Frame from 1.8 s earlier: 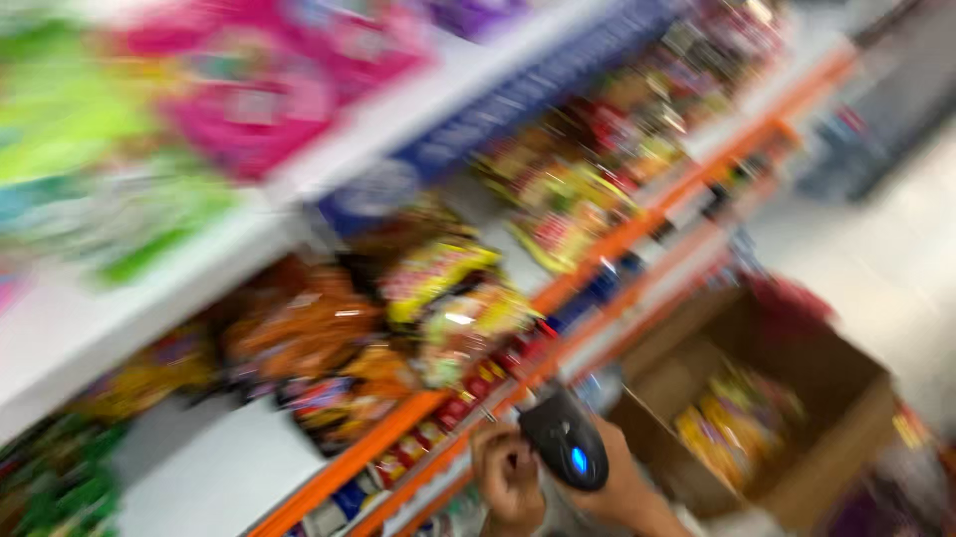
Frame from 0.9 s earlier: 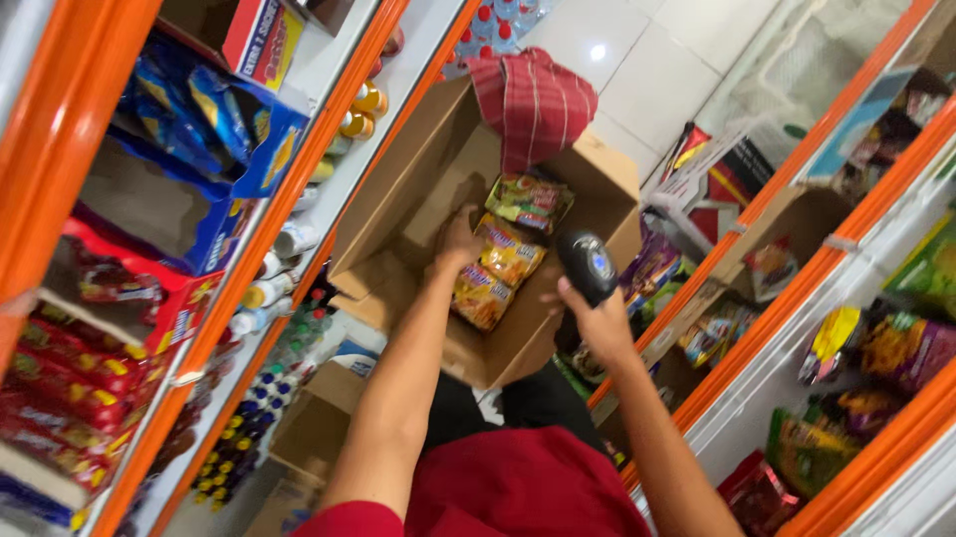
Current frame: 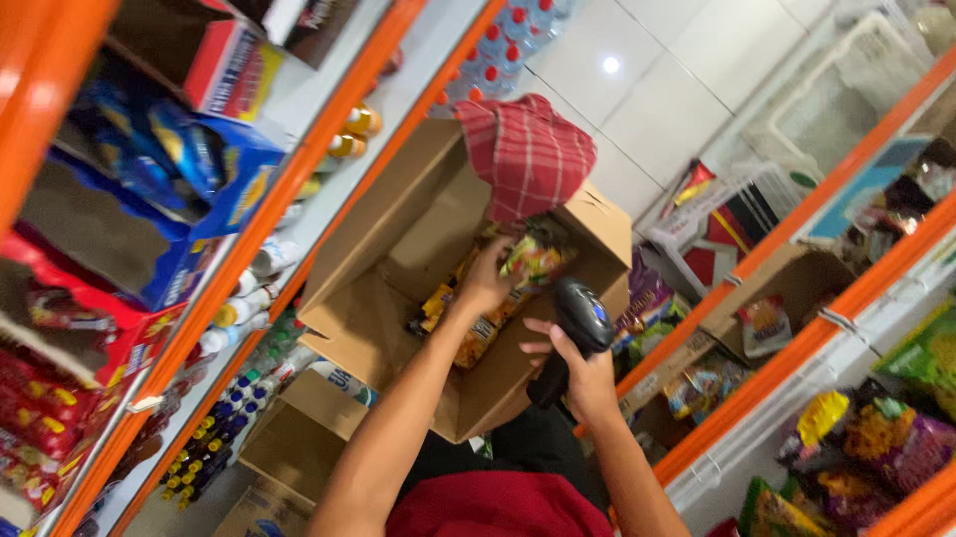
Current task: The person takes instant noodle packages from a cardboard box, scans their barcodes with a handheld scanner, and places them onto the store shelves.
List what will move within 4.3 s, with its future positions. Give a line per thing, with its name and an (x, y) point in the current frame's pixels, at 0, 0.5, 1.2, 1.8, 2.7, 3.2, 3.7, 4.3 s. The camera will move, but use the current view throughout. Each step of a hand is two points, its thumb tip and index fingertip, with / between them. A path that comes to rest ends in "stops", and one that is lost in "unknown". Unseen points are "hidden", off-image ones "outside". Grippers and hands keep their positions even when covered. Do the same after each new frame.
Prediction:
black handheld barcode scanner: (580, 321) (546, 358) outside outside outside outside (5, 438) outside
yellow Indomie Ayam Bawang noodle packet: (529, 258) (432, 408) outside outside outside outside outside outside
left hand: (523, 274)/(513, 247) (398, 450)/(404, 456) outside/(188, 530) outside outside outside outside outside
right hand: (553, 328)/(550, 309) (501, 385)/(518, 360) outside/(346, 533) outside outside outside/(256, 528) (9, 481)/outside outside

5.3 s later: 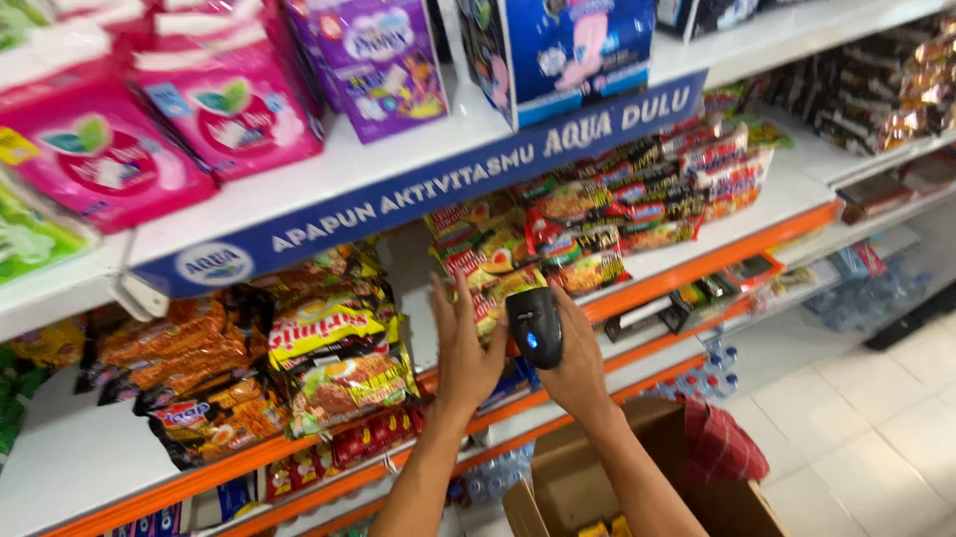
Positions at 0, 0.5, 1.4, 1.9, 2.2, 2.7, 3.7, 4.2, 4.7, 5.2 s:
black handheld barcode scanner: (535, 327) (727, 510) (744, 528) (741, 520) (734, 523) (658, 515) (552, 497) (543, 501) (598, 490) (555, 535)
yellow Indomie Ayam Bawang noodle packet: (500, 294) (482, 279) stops
yellow Indomie Ayam Bawang noodle packet: (663, 489) (663, 489) (654, 470) (673, 452) (643, 458) (605, 482) (448, 484) (442, 486) (483, 455) (489, 424)
left hand: (505, 317)/(457, 267) (587, 488)/(582, 479) (632, 462)/(622, 454) (663, 461)/(654, 446) (615, 456)/(603, 444) (602, 519)/(587, 468) (418, 512)/(435, 496) outside/(414, 468) (456, 488)/(454, 448) (470, 453)/(461, 420)
right hand: (534, 341)/(544, 302) (691, 504)/(688, 497) (719, 518)/(708, 503) (716, 514)/(706, 500) (703, 512)/(703, 506) (616, 519)/(631, 505) (504, 506)/(523, 493) (483, 520)/(513, 490) (566, 501)/(577, 479) outside

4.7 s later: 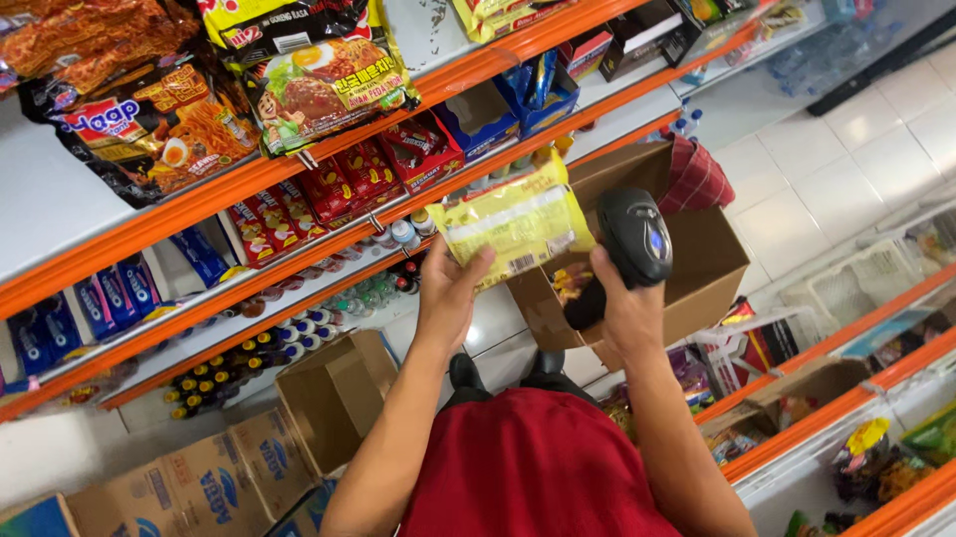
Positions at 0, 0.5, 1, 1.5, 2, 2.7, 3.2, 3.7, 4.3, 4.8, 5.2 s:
black handheld barcode scanner: (633, 240) (595, 280) (708, 216) (681, 208) (659, 134) (617, 7) outside (651, 116) (678, 312) (664, 301) (676, 296)
yellow Indomie Ayam Bawang noodle packet: (511, 222) (512, 193) (598, 214) (603, 263) (525, 139) (507, 32) (506, 36) outside stops
left hand: (489, 253)/(477, 221) (498, 220)/(482, 192) (589, 263)/(610, 234) (588, 233)/(555, 178) (495, 150)/(465, 118) (517, 71)/(454, 8) (515, 63)/outside (521, 193)/(507, 177) (573, 266)/(567, 266) (592, 259)/(583, 257) (596, 261)/(587, 262)
right hand: (599, 254)/(609, 235) (575, 314)/(583, 287) (643, 269)/(660, 220) (646, 262)/(655, 220) (615, 163)/(613, 131) (575, 40)/(585, 33) (575, 28)/(587, 21) (601, 133)/(616, 114) (671, 308)/(658, 302) (659, 298)/(650, 292) (670, 300)/(657, 294)

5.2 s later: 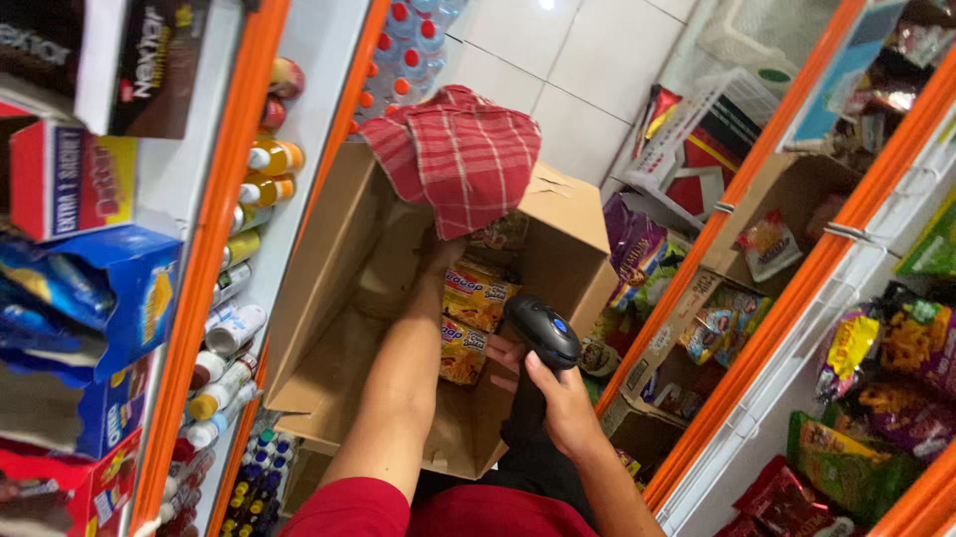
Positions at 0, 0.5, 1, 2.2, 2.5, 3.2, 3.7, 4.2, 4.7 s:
black handheld barcode scanner: (541, 336) (548, 339) (587, 380) outside outside outside outside outside outside
yellow Indomie Ayam Bawang noodle packet: (496, 236) (477, 252) (452, 432) outside outside outside outside outside outside
left hand: (470, 226)/(463, 228) (455, 264)/(447, 268) (416, 432)/(414, 424) outside outside outside outside outside outside
right hand: (531, 361)/(519, 340) (547, 347)/(522, 352) (523, 413)/(539, 391) outside outside outside outside outside outside

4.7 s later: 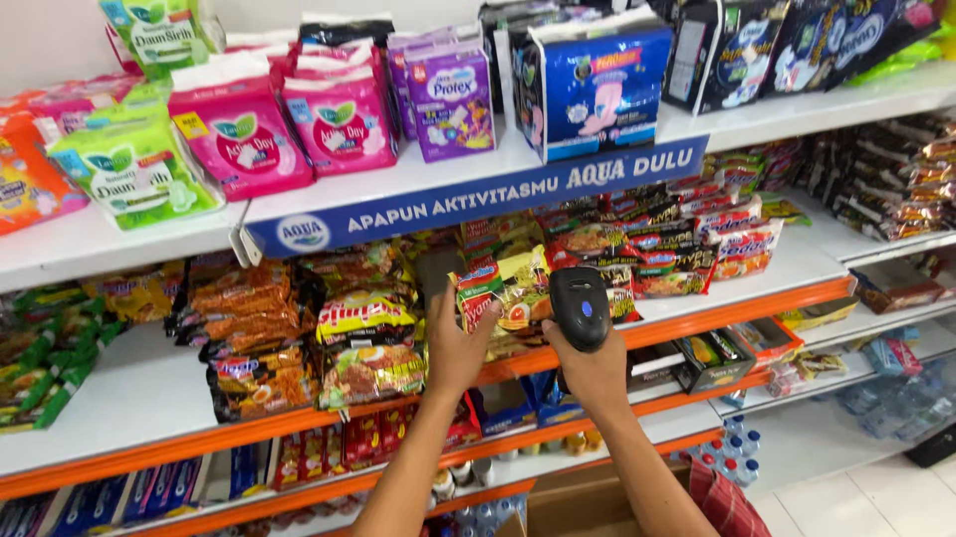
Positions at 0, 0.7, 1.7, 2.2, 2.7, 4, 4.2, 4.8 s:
black handheld barcode scanner: (580, 309) (560, 276) outside outside outside outside outside outside
yellow Indomie Ayam Bawang noodle packet: (502, 292) (497, 263) hidden hidden hidden hidden hidden hidden
orange and black Sedaap noodle packet: outside outside outside outside outside (519, 528) (513, 503) (526, 496)
left hand: (495, 304)/(447, 273) (495, 281)/(481, 252) (630, 518)/(629, 501) outside (634, 524)/(628, 522) (462, 516)/(491, 507) (472, 526)/(485, 502) (471, 515)/(494, 496)
right hand: (547, 327)/(554, 322) (536, 295)/(546, 288) outside outside outside outside outside outside

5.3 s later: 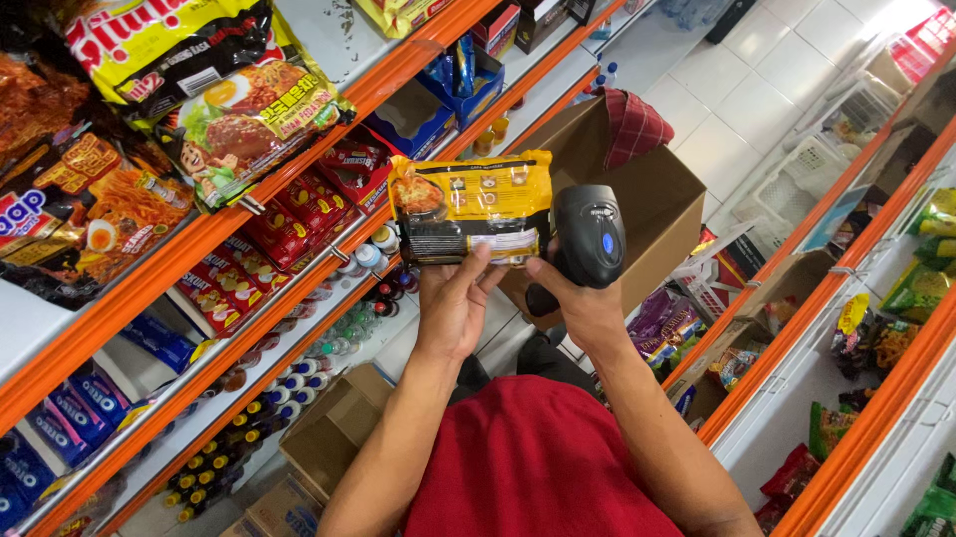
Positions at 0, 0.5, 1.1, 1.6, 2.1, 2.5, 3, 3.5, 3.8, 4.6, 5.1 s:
black handheld barcode scanner: (587, 237) (600, 230) (579, 232) (565, 309) (552, 314) (540, 313) (550, 312) (551, 327) (558, 309) (594, 207) (615, 154)
orange and black Sedaap noodle packet: (472, 209) (469, 210) (458, 221) (444, 204) (445, 207) (447, 213) (440, 219) (434, 218) (440, 220) (448, 236) (514, 231)
left hand: (482, 249)/(476, 219) (478, 249)/(477, 224) (470, 259)/(469, 238) (461, 243)/(456, 222) (464, 244)/(455, 220) (467, 251)/(458, 224) (456, 255)/(452, 229) (454, 252)/(442, 227) (454, 257)/(445, 233) (455, 258)/(484, 246) (486, 251)/(503, 229)
right hand: (533, 267)/(554, 246) (538, 257)/(559, 240) (519, 264)/(541, 244) (535, 337)/(537, 332) (522, 346)/(526, 342) (511, 345)/(516, 344) (523, 345)/(528, 340) (522, 361)/(530, 358) (524, 341)/(527, 331) (542, 237)/(551, 207) (570, 205)/(583, 173)

